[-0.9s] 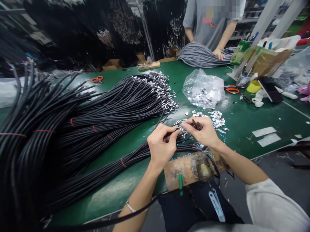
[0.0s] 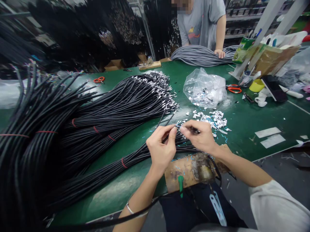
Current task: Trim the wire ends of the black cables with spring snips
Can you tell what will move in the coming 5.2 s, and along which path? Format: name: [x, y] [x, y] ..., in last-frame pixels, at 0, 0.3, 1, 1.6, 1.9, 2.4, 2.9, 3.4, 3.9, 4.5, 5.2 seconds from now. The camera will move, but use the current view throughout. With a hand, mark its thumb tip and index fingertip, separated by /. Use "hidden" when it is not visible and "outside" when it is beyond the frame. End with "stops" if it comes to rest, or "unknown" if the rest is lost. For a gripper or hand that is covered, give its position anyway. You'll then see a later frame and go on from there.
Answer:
black spring snips: [193, 130] [193, 127] [191, 128] [193, 129] [193, 125] [193, 122] [196, 121] [201, 123] [195, 127] [199, 120] [195, 129]
left hand: [175, 130]/[177, 128] [173, 130]/[174, 126] [175, 130]/[176, 128] [172, 127]/[174, 137] [174, 129]/[177, 136] [178, 130]/[179, 134] [180, 130]/[180, 138] [178, 130]/[180, 136] [179, 131]/[179, 133] [178, 131]/[179, 134] [174, 129]/[176, 133]
right hand: [181, 130]/[181, 131] [183, 125]/[176, 121] [181, 127]/[174, 124] [182, 129]/[176, 127] [181, 129]/[179, 124] [183, 130]/[184, 131] [185, 124]/[190, 124] [186, 126]/[183, 126] [186, 126]/[184, 128] [184, 127]/[185, 129] [184, 129]/[177, 127]

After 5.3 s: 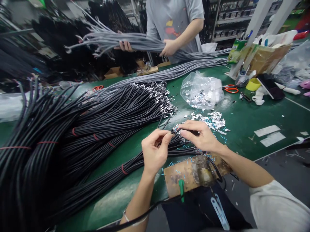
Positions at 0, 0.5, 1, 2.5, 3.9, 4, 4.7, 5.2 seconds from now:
black spring snips: [191, 132] [191, 131] [191, 131] [188, 138] [196, 123] [194, 121] [192, 121] [195, 123]
left hand: [171, 133]/[173, 136] [172, 134]/[174, 136] [172, 135]/[173, 133] [178, 135]/[180, 146] [177, 134]/[178, 142] [177, 134]/[178, 140] [180, 135]/[179, 137] [176, 134]/[176, 144]
right hand: [180, 133]/[174, 131] [180, 132]/[173, 131] [180, 131]/[175, 128] [187, 131]/[182, 132] [179, 130]/[183, 128] [178, 129]/[182, 127] [180, 126]/[184, 130] [184, 123]/[186, 127]

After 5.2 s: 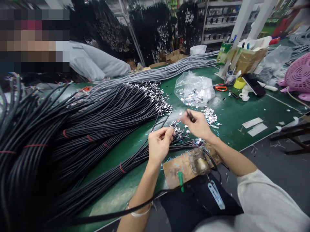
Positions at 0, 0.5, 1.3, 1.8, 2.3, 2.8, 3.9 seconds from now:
black spring snips: [190, 117] [193, 122] [195, 120] [198, 121] [196, 121] [190, 122] [190, 141]
right hand: [181, 116]/[183, 121] [178, 124]/[184, 132] [181, 123]/[176, 124] [181, 125]/[178, 126] [180, 123]/[177, 124] [179, 123]/[177, 124] [180, 132]/[174, 129]

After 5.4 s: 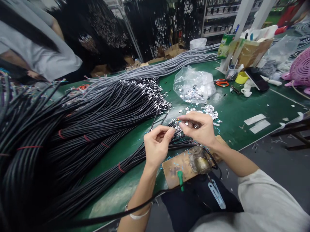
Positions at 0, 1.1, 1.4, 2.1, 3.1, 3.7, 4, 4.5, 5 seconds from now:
black spring snips: [193, 124] [192, 111] [193, 109] [179, 115] [178, 113] [182, 115] [183, 113] [192, 116] [193, 117]
black cable: [164, 119] [165, 125] [163, 126] [167, 130] [166, 127] [165, 128] [163, 122] [171, 123] [173, 128]
left hand: [174, 130]/[174, 134] [169, 122]/[170, 128] [166, 126]/[164, 126] [173, 131]/[170, 131] [168, 129]/[166, 127] [164, 129]/[163, 129] [162, 124]/[164, 119] [173, 125]/[176, 118] [177, 127]/[177, 125]
right hand: [180, 125]/[176, 120] [184, 111]/[183, 113] [184, 107]/[185, 114] [176, 117]/[177, 118] [178, 116]/[178, 115] [178, 118]/[178, 117] [176, 115]/[178, 115] [182, 116]/[181, 117] [180, 120]/[181, 123]

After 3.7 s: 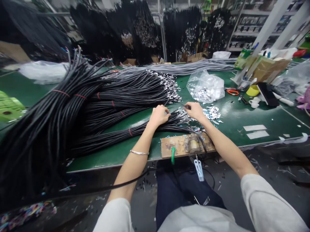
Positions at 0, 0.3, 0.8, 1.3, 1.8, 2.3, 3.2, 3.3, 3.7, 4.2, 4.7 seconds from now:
black spring snips: [187, 106] [189, 104] [195, 102] [195, 101] [193, 103] [189, 105] [189, 106] [189, 107] [192, 106] [191, 117] [189, 119]
black cable: [171, 113] [171, 105] [177, 102] [178, 104] [176, 104] [174, 102] [174, 103] [174, 103] [175, 102] [178, 109] [177, 113]
left hand: [170, 114]/[169, 114] [170, 107]/[172, 105] [178, 106]/[182, 102] [181, 108]/[182, 107] [179, 107]/[179, 108] [177, 105]/[176, 105] [177, 106]/[176, 106] [177, 105]/[176, 106] [176, 103]/[177, 107] [179, 111]/[180, 112] [180, 114]/[180, 116]
right hand: [184, 107]/[184, 107] [183, 104]/[184, 105] [187, 99]/[186, 102] [185, 101]/[185, 105] [184, 102]/[183, 103] [182, 104]/[177, 103] [182, 105]/[179, 103] [182, 105]/[178, 103] [184, 103]/[181, 103] [193, 113]/[184, 113] [194, 117]/[185, 118]

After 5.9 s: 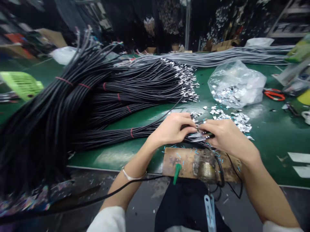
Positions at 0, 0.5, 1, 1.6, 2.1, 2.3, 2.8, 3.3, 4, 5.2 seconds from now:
black spring snips: [202, 136] [206, 135] [198, 141] [210, 124] [226, 117] [221, 120] [231, 110] [223, 118] [216, 121] [214, 123]
black cable: [193, 126] [191, 129] [194, 126] [189, 122] [189, 116] [192, 117] [198, 123] [193, 118] [194, 120] [187, 119]
left hand: [195, 129]/[197, 131] [196, 129]/[195, 132] [194, 130]/[195, 134] [192, 120]/[193, 122] [192, 116]/[192, 119] [194, 119]/[193, 121] [199, 129]/[198, 134] [197, 119]/[197, 121] [201, 124]/[197, 126] [187, 118]/[188, 120]
right hand: [206, 133]/[199, 132] [215, 134]/[199, 134] [207, 138]/[202, 136] [195, 134]/[194, 135] [203, 115]/[204, 104] [201, 117]/[202, 106] [210, 111]/[211, 106] [207, 113]/[205, 113] [205, 118]/[202, 117] [203, 119]/[195, 116]

